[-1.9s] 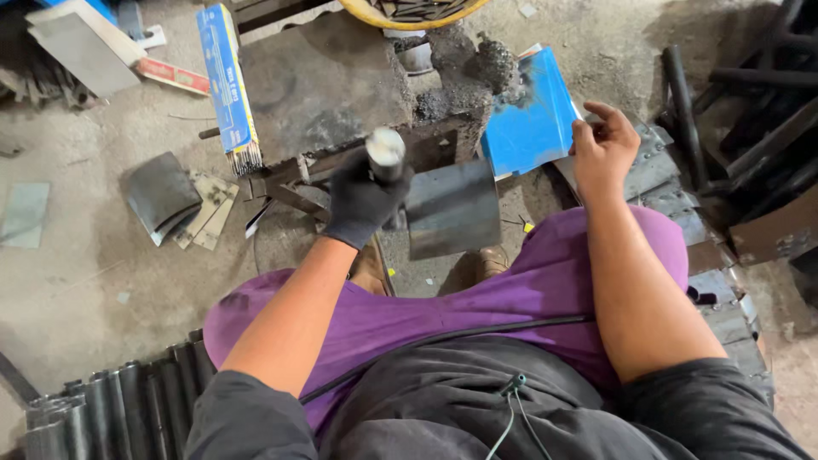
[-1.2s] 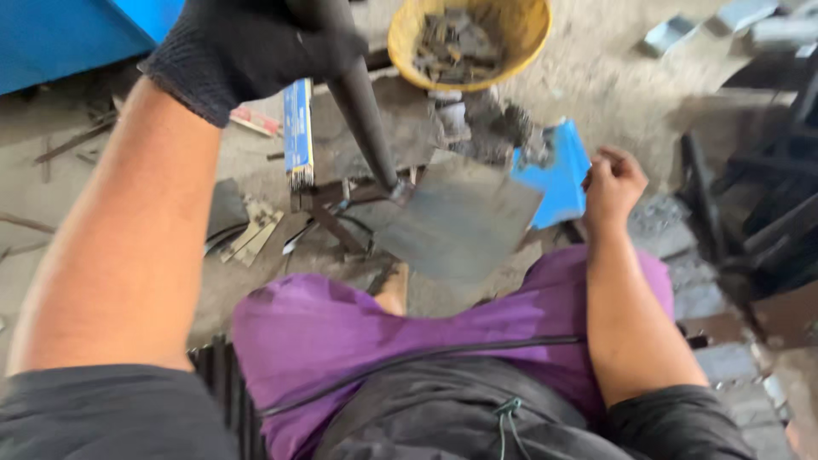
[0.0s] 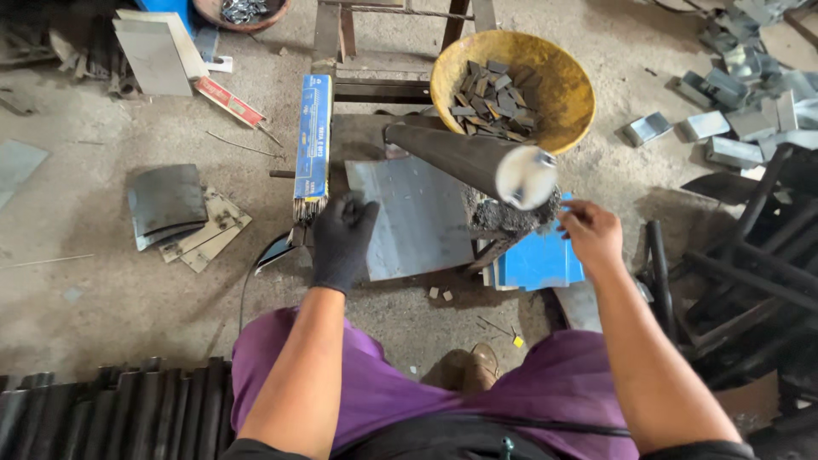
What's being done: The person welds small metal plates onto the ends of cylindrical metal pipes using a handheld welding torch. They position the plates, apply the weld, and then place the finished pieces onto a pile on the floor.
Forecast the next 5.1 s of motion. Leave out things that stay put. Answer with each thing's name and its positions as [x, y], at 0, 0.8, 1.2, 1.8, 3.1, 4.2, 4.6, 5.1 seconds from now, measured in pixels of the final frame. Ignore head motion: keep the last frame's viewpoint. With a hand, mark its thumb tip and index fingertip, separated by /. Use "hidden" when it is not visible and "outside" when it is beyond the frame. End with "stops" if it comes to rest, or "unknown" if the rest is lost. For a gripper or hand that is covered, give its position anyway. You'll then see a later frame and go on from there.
small flat metal tab: hidden hidden hidden hidden [437, 216] [421, 210] [420, 179] [409, 181]
welding electrode holder with cable: [708, 447] [708, 447] [708, 447] [708, 447] [708, 447] [740, 223] [583, 232] [548, 234]
left hand: [379, 203]/[365, 199] [351, 228]/[351, 230] [356, 224]/[348, 227] [350, 211]/[331, 203] [437, 229]/[440, 220] [424, 223]/[424, 222] [421, 190]/[412, 188] [412, 189]/[401, 180]
right hand: [564, 216]/[564, 209] [526, 124]/[519, 112] [521, 132]/[512, 121] [521, 136]/[519, 131] [700, 353]/[736, 359] [726, 193]/[690, 190] [522, 220]/[546, 219] [504, 229]/[522, 225]

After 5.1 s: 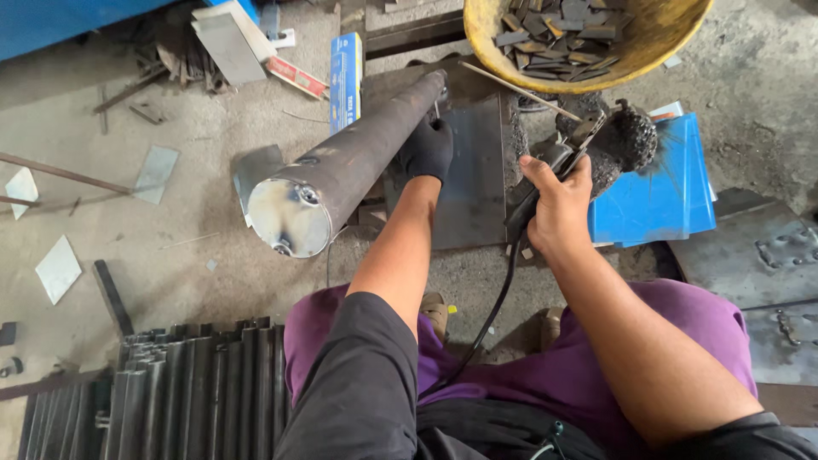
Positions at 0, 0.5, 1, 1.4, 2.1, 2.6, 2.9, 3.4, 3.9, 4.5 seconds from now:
welding electrode holder with cable: [552, 169] [548, 170] [536, 182] [518, 198] [524, 187] [542, 171] [537, 170] [538, 185] [535, 182] [532, 183]
right hand: [527, 161]/[554, 153] [522, 162]/[549, 156] [530, 156]/[549, 154] [532, 156]/[545, 151] [527, 163]/[536, 158] [514, 162]/[540, 162] [507, 167]/[533, 164] [517, 168]/[537, 173] [511, 170]/[526, 176] [510, 170]/[523, 176]

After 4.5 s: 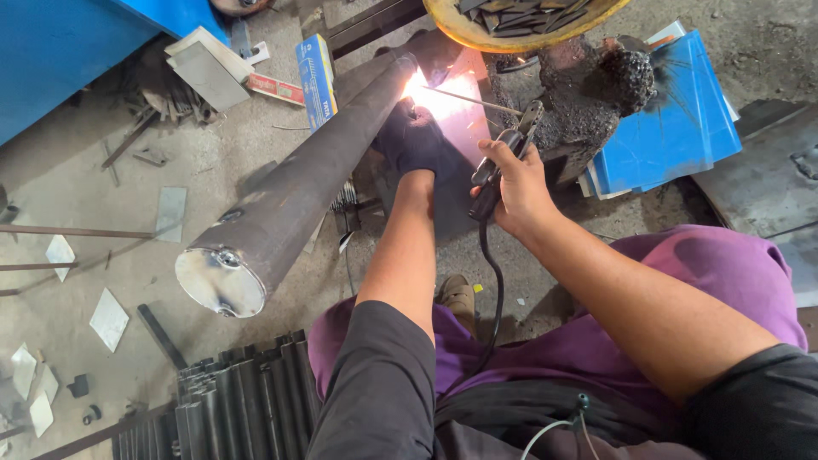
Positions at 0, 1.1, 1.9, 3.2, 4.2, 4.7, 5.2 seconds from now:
steel pipe with curved plate attached: [348, 134] [348, 134] [380, 140] [374, 133] stops
welding electrode holder with cable: [507, 153] [579, 129] [566, 129] [499, 129] stops
left hand: [417, 106]/[409, 104] [419, 107]/[394, 99] [413, 142]/[347, 82] [391, 147]/[352, 118] [390, 149]/[351, 119] [388, 150]/[352, 119] [384, 149]/[360, 120]
right hand: [485, 141]/[502, 143] [573, 103]/[587, 105] [530, 136]/[577, 82] [476, 163]/[512, 109] [478, 167]/[506, 118] [475, 166]/[507, 111] [478, 166]/[507, 111]

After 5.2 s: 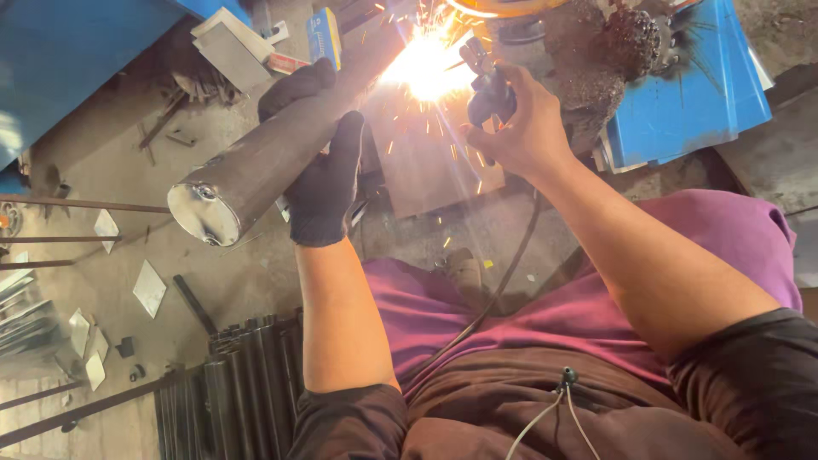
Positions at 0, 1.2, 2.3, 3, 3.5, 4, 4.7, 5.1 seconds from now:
welding electrode holder with cable: [488, 87] [486, 93] [488, 92] [487, 96] [524, 88] [508, 101] stops
left hand: [358, 116]/[328, 87] [358, 113]/[318, 83] [358, 113]/[329, 80] [358, 113]/[322, 88] [358, 109]/[307, 79] [365, 103]/[315, 82] [367, 104]/[322, 82] [370, 106]/[322, 78]
right hand: [465, 127]/[494, 64] [463, 133]/[496, 67] [465, 132]/[499, 66] [465, 136]/[494, 71] [523, 49]/[529, 68] [503, 70]/[514, 85] [502, 72]/[505, 95] [501, 67]/[499, 93]

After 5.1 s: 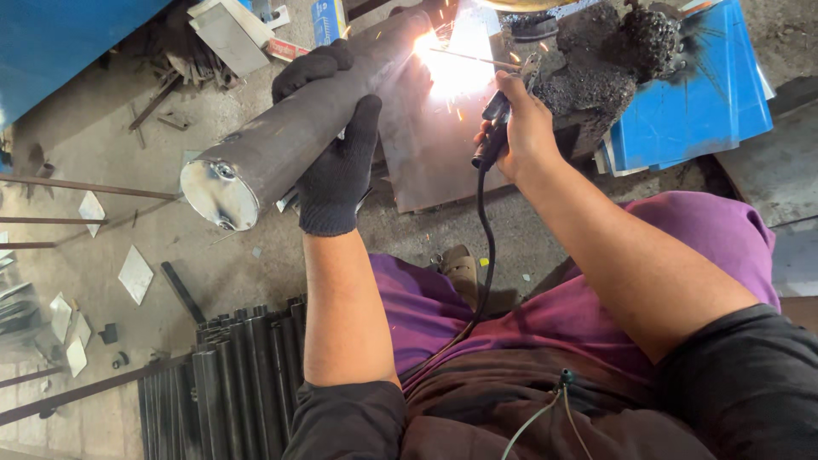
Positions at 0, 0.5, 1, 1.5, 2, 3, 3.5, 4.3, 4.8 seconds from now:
steel pipe with curved plate attached: [358, 79] [360, 91] [352, 43] stops
welding electrode holder with cable: [502, 107] [575, 83] [472, 141] [404, 137] [408, 116] [414, 106] [417, 105] [400, 110] [419, 98]
left hand: [380, 98]/[336, 66] [365, 142]/[351, 132] [425, 168]/[424, 183] [326, 144]/[335, 154] [314, 140]/[324, 146] [315, 138]/[323, 146] [316, 141]/[325, 150] [276, 153]/[241, 164] [260, 165]/[228, 175]
right hand: [502, 73]/[499, 99] [581, 69]/[575, 64] [467, 166]/[461, 118] [404, 159]/[385, 125] [412, 141]/[391, 106] [415, 134]/[400, 94] [416, 136]/[404, 97] [392, 129]/[373, 105] [418, 128]/[407, 90]

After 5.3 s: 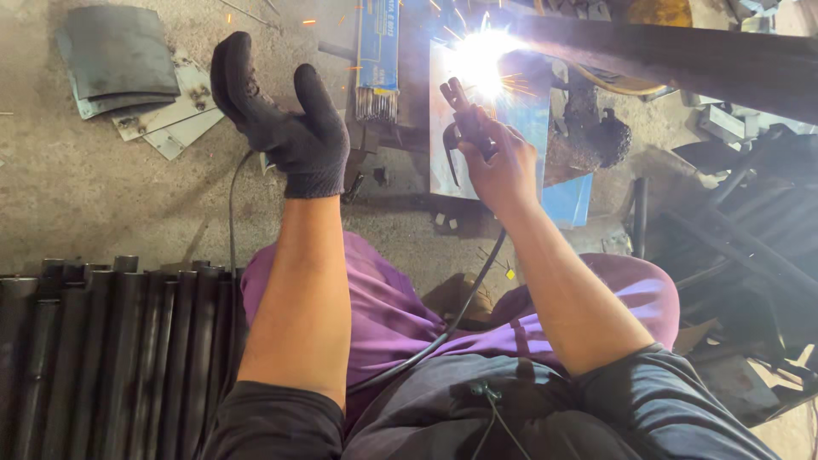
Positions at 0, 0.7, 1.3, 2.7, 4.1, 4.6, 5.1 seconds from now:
steel pipe with curved plate attached: [573, 54] [573, 54] [573, 54] outside hidden hidden hidden
welding electrode holder with cable: [469, 119] [490, 168] [706, 308] [645, 389] stops
left hand: [300, 66]/[240, 39] [295, 66]/[238, 42] [391, 94]/[359, 51] [774, 224]/outside [458, 179]/[457, 168] [490, 203]/[492, 188] [478, 195]/[478, 179]
right hand: [463, 145]/[479, 109] [487, 176]/[498, 137] [696, 292]/[673, 280] [565, 383]/[558, 398] outside outside outside

